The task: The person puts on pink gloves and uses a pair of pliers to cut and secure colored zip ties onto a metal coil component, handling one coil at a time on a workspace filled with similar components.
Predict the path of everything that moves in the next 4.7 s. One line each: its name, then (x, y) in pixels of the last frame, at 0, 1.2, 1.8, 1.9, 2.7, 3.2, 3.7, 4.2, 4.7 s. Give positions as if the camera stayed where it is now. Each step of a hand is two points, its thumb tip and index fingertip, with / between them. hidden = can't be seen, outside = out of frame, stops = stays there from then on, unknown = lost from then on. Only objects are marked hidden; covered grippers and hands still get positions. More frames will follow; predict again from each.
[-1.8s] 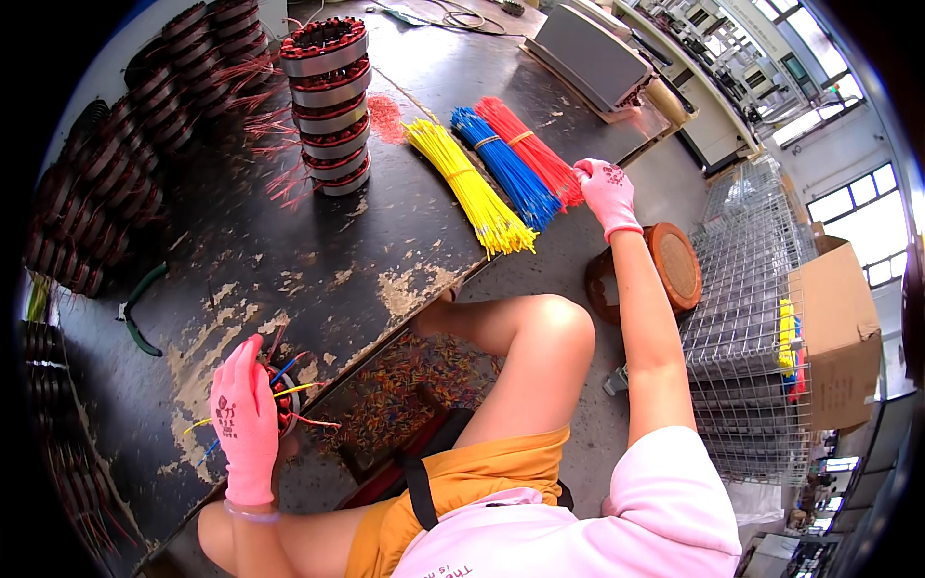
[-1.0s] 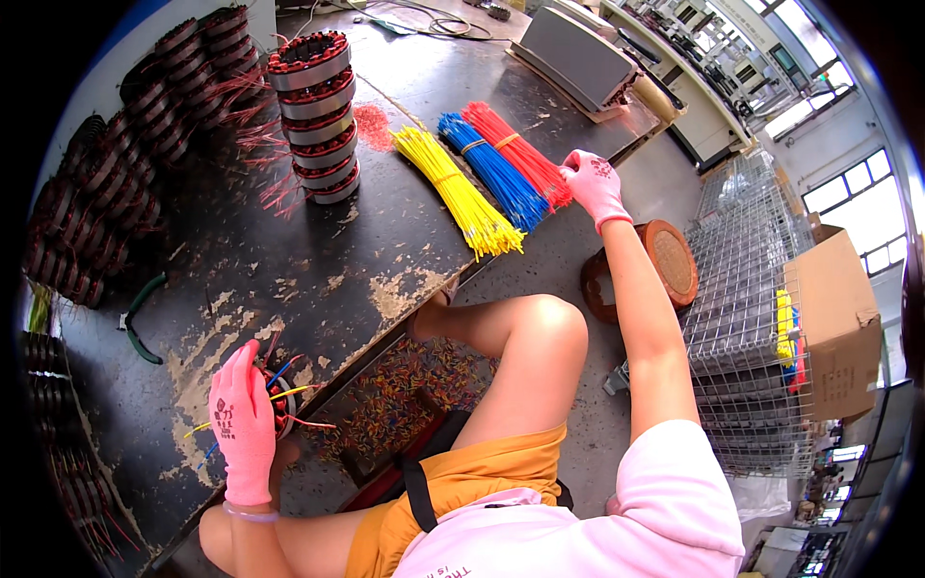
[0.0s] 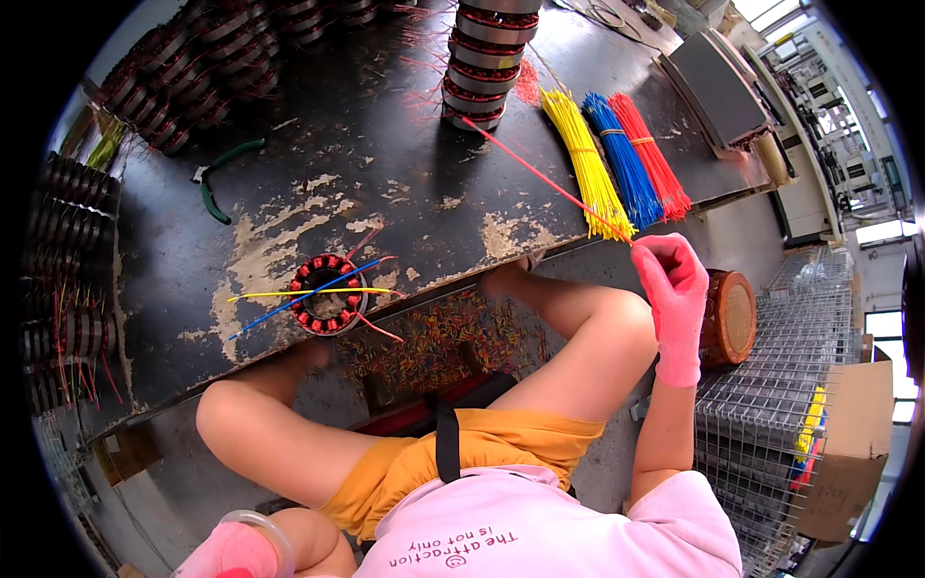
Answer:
thin red wire tie: (546, 179) (385, 215) (249, 347) (266, 348) (250, 338) (263, 332) stops
right hand: (639, 250)/(641, 248) (511, 263)/(508, 253) (376, 271)/(381, 255) (374, 275)/(380, 261) (380, 266)/(378, 253) (383, 251)/(377, 241) (388, 252)/(386, 231) (392, 266)/(391, 271) (386, 249)/(393, 241)

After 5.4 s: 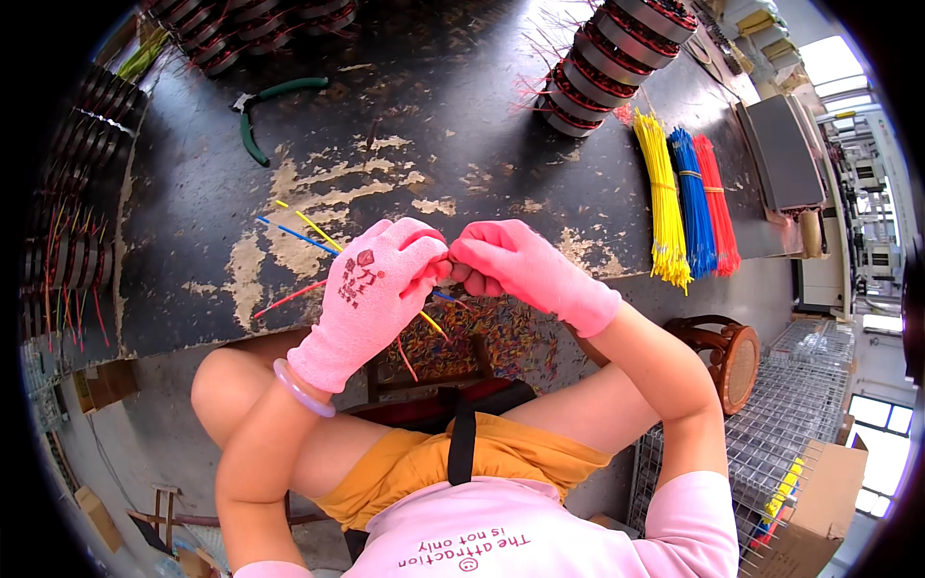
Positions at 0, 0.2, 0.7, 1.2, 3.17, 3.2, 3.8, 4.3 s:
metal coil with red windings: hidden hidden hidden hidden (395, 272) (394, 271) (345, 228) (350, 227)
thin red wire tie: (298, 295) (294, 295) (298, 292) (299, 290) (404, 244) (404, 241) (355, 210) (360, 210)
green-handled pliers: (262, 110) (262, 110) (262, 110) (262, 110) (251, 102) (249, 104) (492, 222) (472, 254)
left hand: (428, 266)/(433, 253) (424, 273)/(431, 261) (426, 274)/(433, 258) (425, 271)/(433, 258) (408, 315)/(384, 221) (410, 314)/(385, 218) (346, 273)/(360, 174) (341, 277)/(358, 173)
right hand: (459, 255)/(459, 263) (499, 250)/(505, 265) (461, 259)/(453, 272) (453, 252)/(452, 279) (271, 121)/(307, 105) (273, 105)/(305, 103) (528, 245)/(480, 251) (488, 286)/(456, 295)

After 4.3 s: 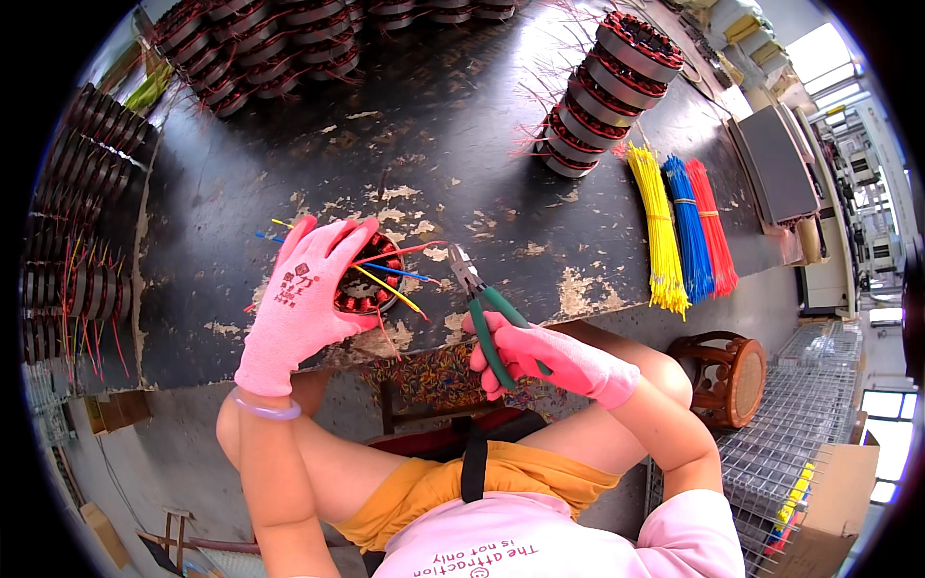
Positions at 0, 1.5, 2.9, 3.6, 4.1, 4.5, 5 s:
thin red wire tie: (376, 259) (345, 276) (370, 267) (360, 263) (346, 286) (342, 291) (338, 285)
green-handled pliers: (481, 301) (508, 297) (473, 314) (492, 289) (471, 302) (480, 278) (470, 302)
left hand: (360, 320)/(372, 224) outside (376, 331)/(372, 231) (386, 323)/(355, 229) (378, 324)/(351, 228) (382, 322)/(344, 229) (376, 304)/(337, 227)
right hand: (496, 327)/(468, 334) (505, 322)/(472, 313) (482, 327)/(453, 346) (501, 292)/(467, 318) (487, 300)/(449, 334) (490, 278)/(461, 306) (482, 304)/(456, 332)

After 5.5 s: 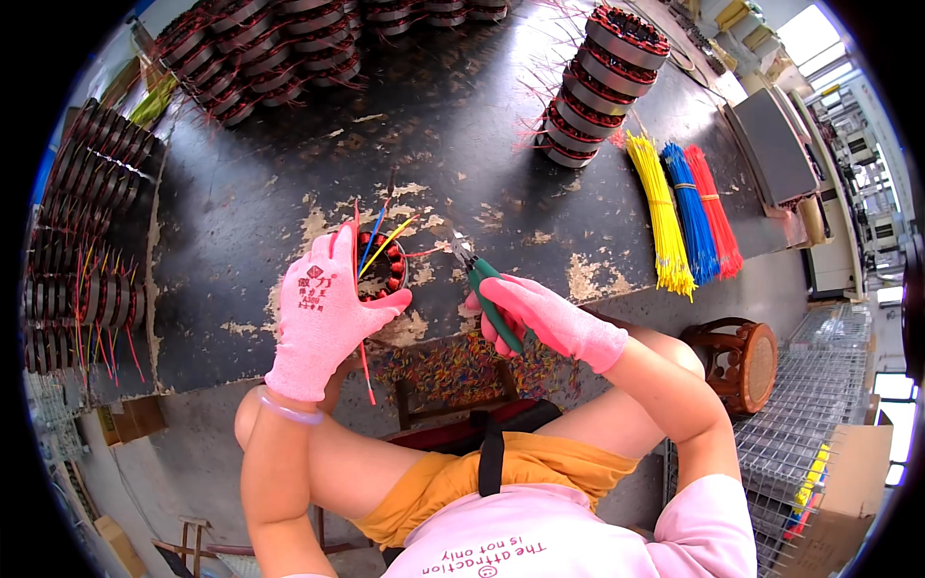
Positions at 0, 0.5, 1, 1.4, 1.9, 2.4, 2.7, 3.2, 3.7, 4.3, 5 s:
metal coil with red windings: (376, 269) (231, 306) (229, 318) (158, 326) (65, 291) stops
thin red wire tie: (356, 282) (220, 326) (216, 327) (153, 329) hidden hidden hidden hidden hidden hidden hidden
green-handled pliers: (481, 277) (324, 193) (296, 176) stops
metal coil with red windings: (627, 36) (627, 36) (627, 36) (627, 36) (627, 36) (627, 36) (627, 36) (627, 36) (623, 36) (454, 271) (424, 295)
left hand: (390, 298)/(349, 223) (264, 338)/(213, 274) (252, 343)/(203, 291) (186, 344)/(128, 305) (84, 287)/(58, 267) stops
right hand: (482, 280)/(471, 308) (340, 231)/(367, 172) (398, 361)/(365, 303) (445, 161)/(453, 120) (419, 229)/(411, 180) (416, 231)/(407, 182) (416, 230)/(407, 182) (537, 144)/(550, 87) (619, 68)/(629, 40) (539, 272)/(556, 243) (705, 318)/(706, 315)

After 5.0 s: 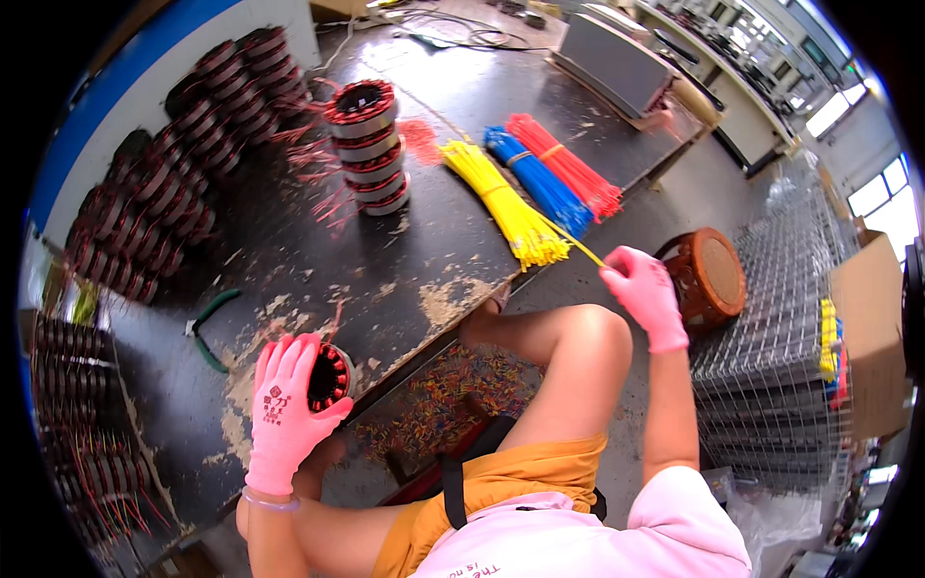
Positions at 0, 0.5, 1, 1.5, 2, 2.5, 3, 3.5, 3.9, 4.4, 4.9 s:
metal coil with red windings: (322, 377) (285, 388) stops
thin yellow wire tie: (567, 236) (214, 434) (303, 391) (314, 359) (267, 408) (268, 422) (278, 417) stops
left hand: (341, 407)/(314, 340) (315, 404)/(309, 378) (325, 369)/(317, 356) (317, 372)/(303, 349) (322, 372)/(315, 354) (334, 376)/(326, 364) (349, 373)/(341, 363) stops
right hand: (605, 273)/(608, 269) (352, 378)/(341, 369) (374, 394)/(375, 384) (318, 368)/(327, 372) (346, 361)/(344, 360) (352, 355)/(348, 351) (346, 344)/(352, 342) (364, 363)/(369, 376) (352, 354)/(362, 359) (365, 363)/(366, 372) (362, 366)/(360, 341)

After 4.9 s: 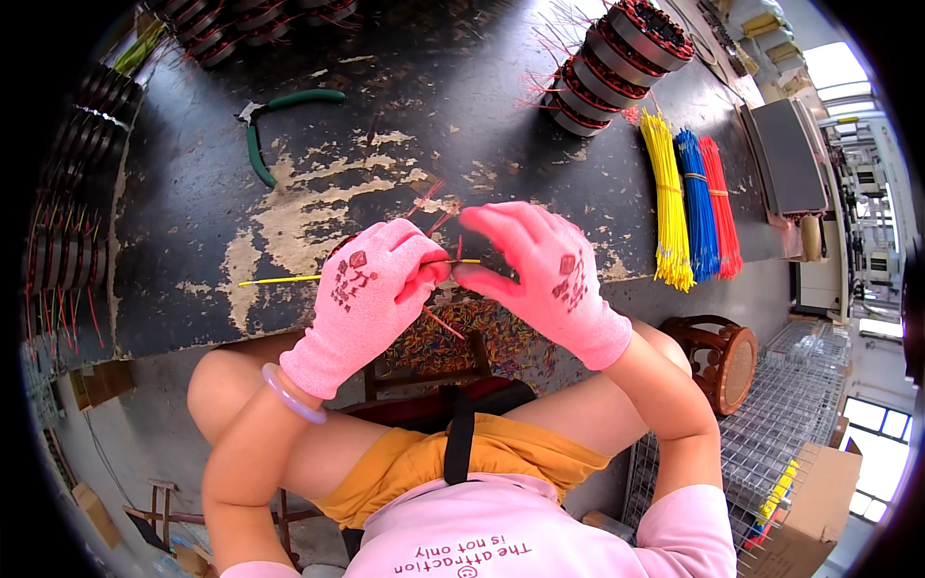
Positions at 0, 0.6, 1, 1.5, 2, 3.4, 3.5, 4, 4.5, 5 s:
metal coil with red windings: (343, 247) (343, 247) (343, 247) (343, 247) hidden hidden hidden hidden hidden (385, 294)
thin yellow wire tie: (309, 277) (312, 279) (306, 282) (309, 280) (310, 280) (318, 292) (316, 286) (317, 270) (286, 297) (405, 267)
left hand: (428, 273)/(433, 259) (428, 278)/(435, 263) (426, 283)/(435, 265) (427, 277)/(433, 263) (431, 276)/(434, 261) (454, 259)/(448, 231) (447, 255)/(438, 227) (445, 233)/(429, 214) (416, 242)/(414, 210) (394, 249)/(399, 215)
right hand: (457, 271)/(471, 242) (468, 295)/(488, 270) (466, 271)/(471, 255) (474, 272)/(467, 257) (462, 279)/(473, 254) (703, 243)/(709, 242) (707, 244)/(712, 243) (665, 206)/(668, 200) (708, 235)/(713, 235) (718, 255)/(720, 256)

